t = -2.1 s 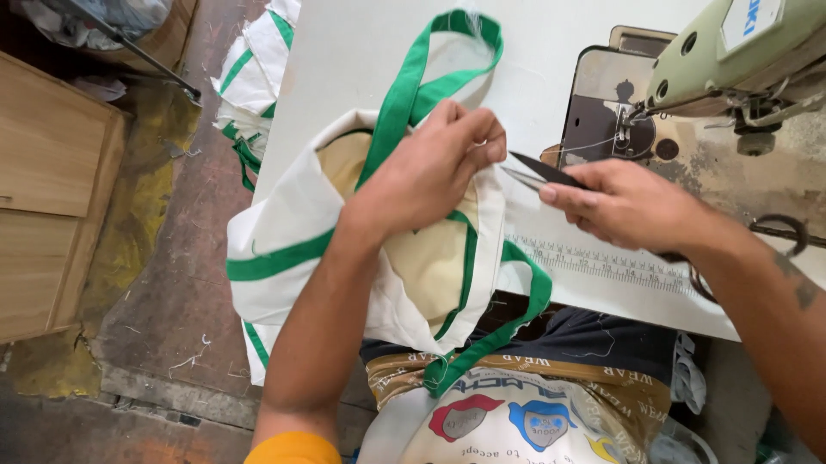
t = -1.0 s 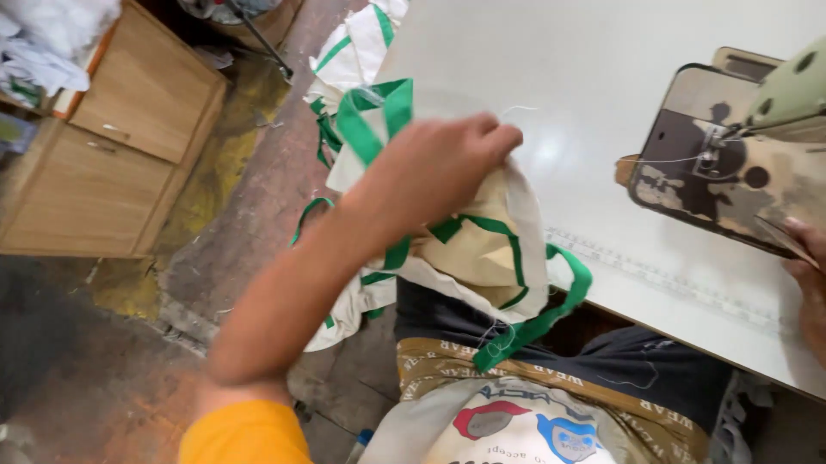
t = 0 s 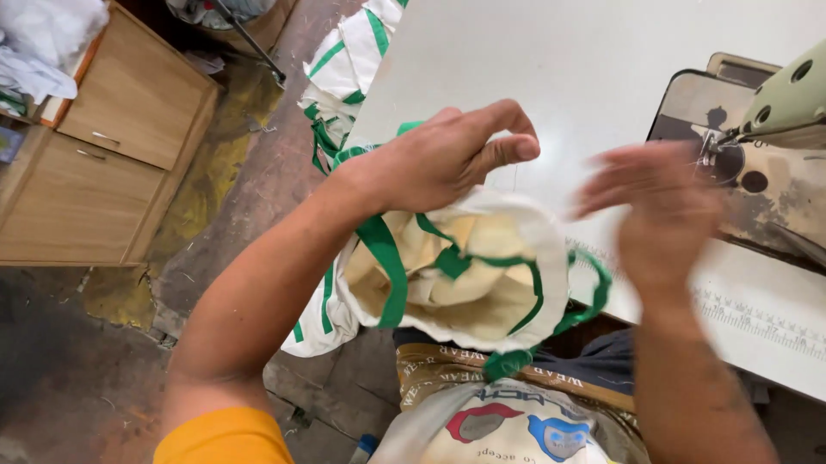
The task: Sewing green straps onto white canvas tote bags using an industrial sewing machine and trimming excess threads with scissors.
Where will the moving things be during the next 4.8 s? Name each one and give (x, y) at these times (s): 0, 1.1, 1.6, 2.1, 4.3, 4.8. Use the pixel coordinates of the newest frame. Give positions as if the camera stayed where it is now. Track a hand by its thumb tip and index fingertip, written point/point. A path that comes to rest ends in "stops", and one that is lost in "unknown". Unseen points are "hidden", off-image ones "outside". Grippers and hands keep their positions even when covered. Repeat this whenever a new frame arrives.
white canvas tote bag with green straps: (452, 264) (403, 312) outside (461, 179) hidden (409, 165)
left hand: (535, 148)/(528, 150) (303, 306)/(307, 347) outside (501, 175)/(520, 117) unknown
right hand: (611, 194)/(597, 182) (509, 263)/(519, 178) outside (711, 57)/(772, 27) (771, 350)/(790, 341) (698, 256)/(708, 266)

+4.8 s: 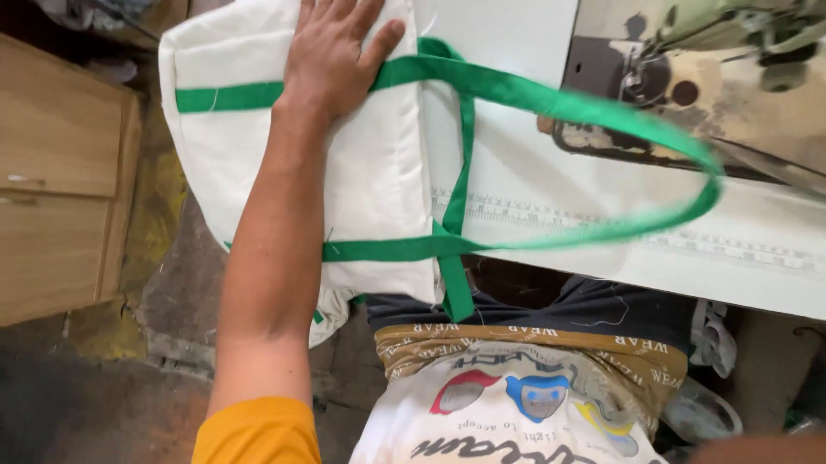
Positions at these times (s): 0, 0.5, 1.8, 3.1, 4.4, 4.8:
white canvas tote bag with green straps: (316, 161) (317, 143) (311, 139) (295, 166) (312, 195) (296, 202)
large metal scissors: (774, 165) (774, 165) (822, 226) outside stops
left hand: (397, 27)/outside (411, 23)/outside (628, 161)/(635, 158) (437, 104)/(425, 67) (309, 3)/outside (380, 34)/(379, 18)

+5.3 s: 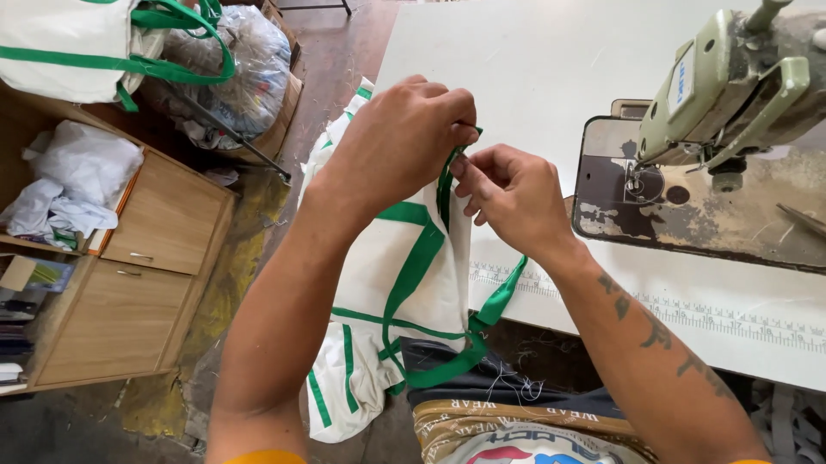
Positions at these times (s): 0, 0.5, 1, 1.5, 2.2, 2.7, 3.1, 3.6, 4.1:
white canvas tote bag with green straps: (400, 251) (397, 258) (388, 263) (395, 258) (400, 259) (370, 233) (377, 219) (475, 229) (413, 225)
left hand: (462, 127)/(456, 133) (480, 174)/(445, 132) (431, 185)/(448, 161) (489, 149)/(456, 172) (467, 94)/(434, 119) outside/(283, 41) outside/(343, 4) (512, 149)/(508, 105) (515, 234)/(517, 191)
right hand: (455, 167)/(459, 182) (471, 161)/(481, 136) (479, 181)/(477, 205) (506, 143)/(489, 146) (447, 182)/(463, 221) (477, 371)/(504, 339) (475, 329)/(482, 296) (583, 305)/(624, 237) (565, 294)/(582, 241)

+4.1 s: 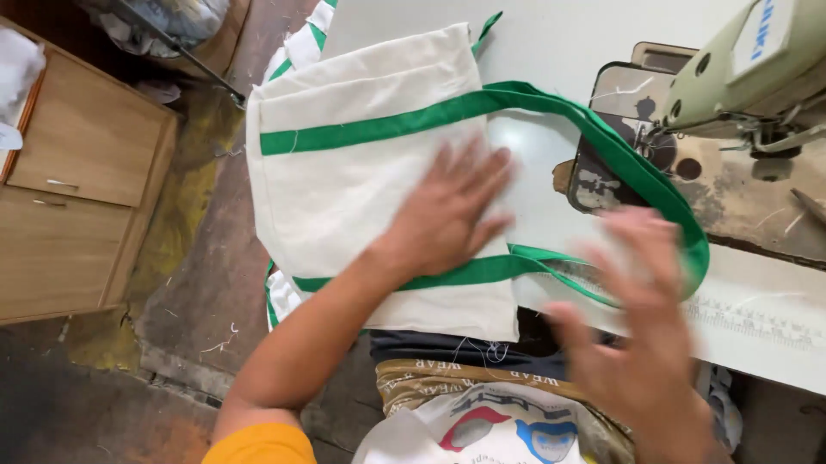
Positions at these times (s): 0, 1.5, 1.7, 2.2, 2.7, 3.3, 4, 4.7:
white canvas tote bag with green straps: (381, 187) (358, 183) (373, 189) (368, 185) (383, 190) (386, 184) (373, 190) (365, 189)
left hand: (499, 206)/(507, 155) (249, 238)/(252, 214) (238, 252)/(247, 224) (401, 312)/(408, 300) (417, 301)/(422, 276) (421, 308)/(420, 265) (414, 309)/(413, 272) (414, 315)/(416, 275)
right hand: (556, 297)/(587, 239) (488, 66)/(497, 58) (476, 112)/(480, 90) (458, 174)/(460, 118) (463, 176)/(463, 122) (467, 176)/(467, 121) (457, 176)/(454, 120) (457, 178)/(454, 121)

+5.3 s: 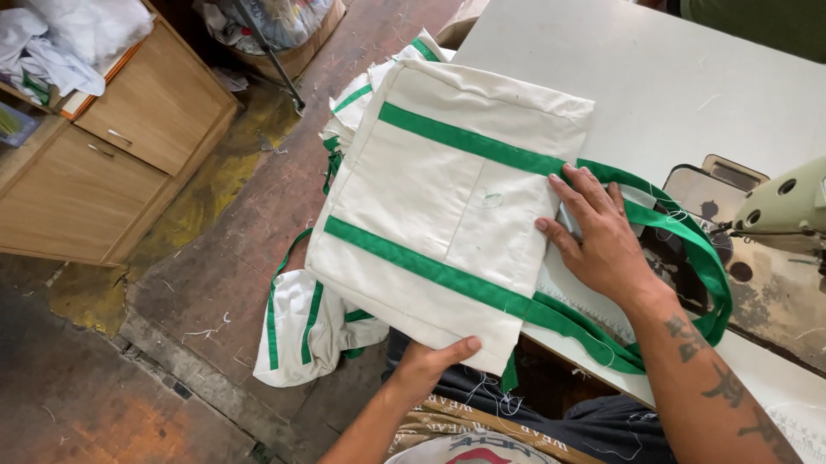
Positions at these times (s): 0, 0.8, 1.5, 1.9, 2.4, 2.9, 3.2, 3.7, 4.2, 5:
white canvas tote bag with green straps: (452, 209) (446, 211) (448, 213) (448, 206) (442, 201) (450, 213) (433, 223) (416, 263) (440, 226) (452, 251)
left hand: (476, 341)/(473, 307) (478, 344)/(470, 308) (554, 294)/(515, 266) (502, 227)/(496, 233) (482, 218)/(498, 219) (411, 259)/(434, 255) (348, 281)/(380, 270) (344, 308)/(359, 308) (531, 293)/(499, 228) (370, 252)/(411, 245)
right hand: (544, 224)/(552, 177) (556, 134)/(575, 96) (607, 171)/(612, 159) (619, 229)/(620, 212) (546, 258)/(541, 216) (621, 275)/(636, 238) (570, 251)/(603, 182) (542, 267)/(553, 207) (528, 277)/(528, 264) (584, 238)/(581, 241)

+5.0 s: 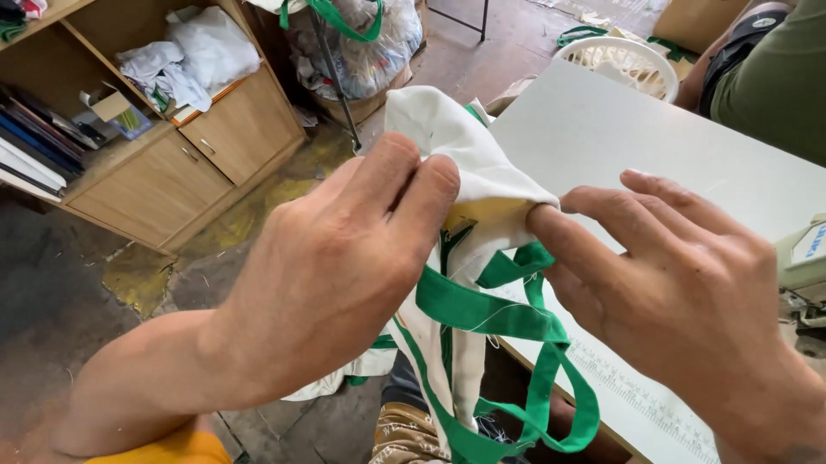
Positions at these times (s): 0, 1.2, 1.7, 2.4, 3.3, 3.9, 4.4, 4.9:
white canvas tote bag with green straps: (458, 226) (488, 221) (489, 214) (352, 207) (358, 148) (403, 157) (512, 255) (487, 257)
left hand: (404, 192)/(429, 183) (527, 352)/(538, 287) (411, 270)/(416, 275) (225, 99)/(254, 105) (270, 123)/(248, 114) (250, 213)/(268, 138) (443, 235)/(414, 185) (438, 204)/(426, 187)
right hand: (550, 222)/(547, 222) (607, 326)/(605, 302) (536, 342)/(577, 285) (433, 266)/(477, 231) (413, 100)/(456, 121) (483, 78)/(517, 96) (724, 154)/(696, 146) (523, 328)/(541, 265)

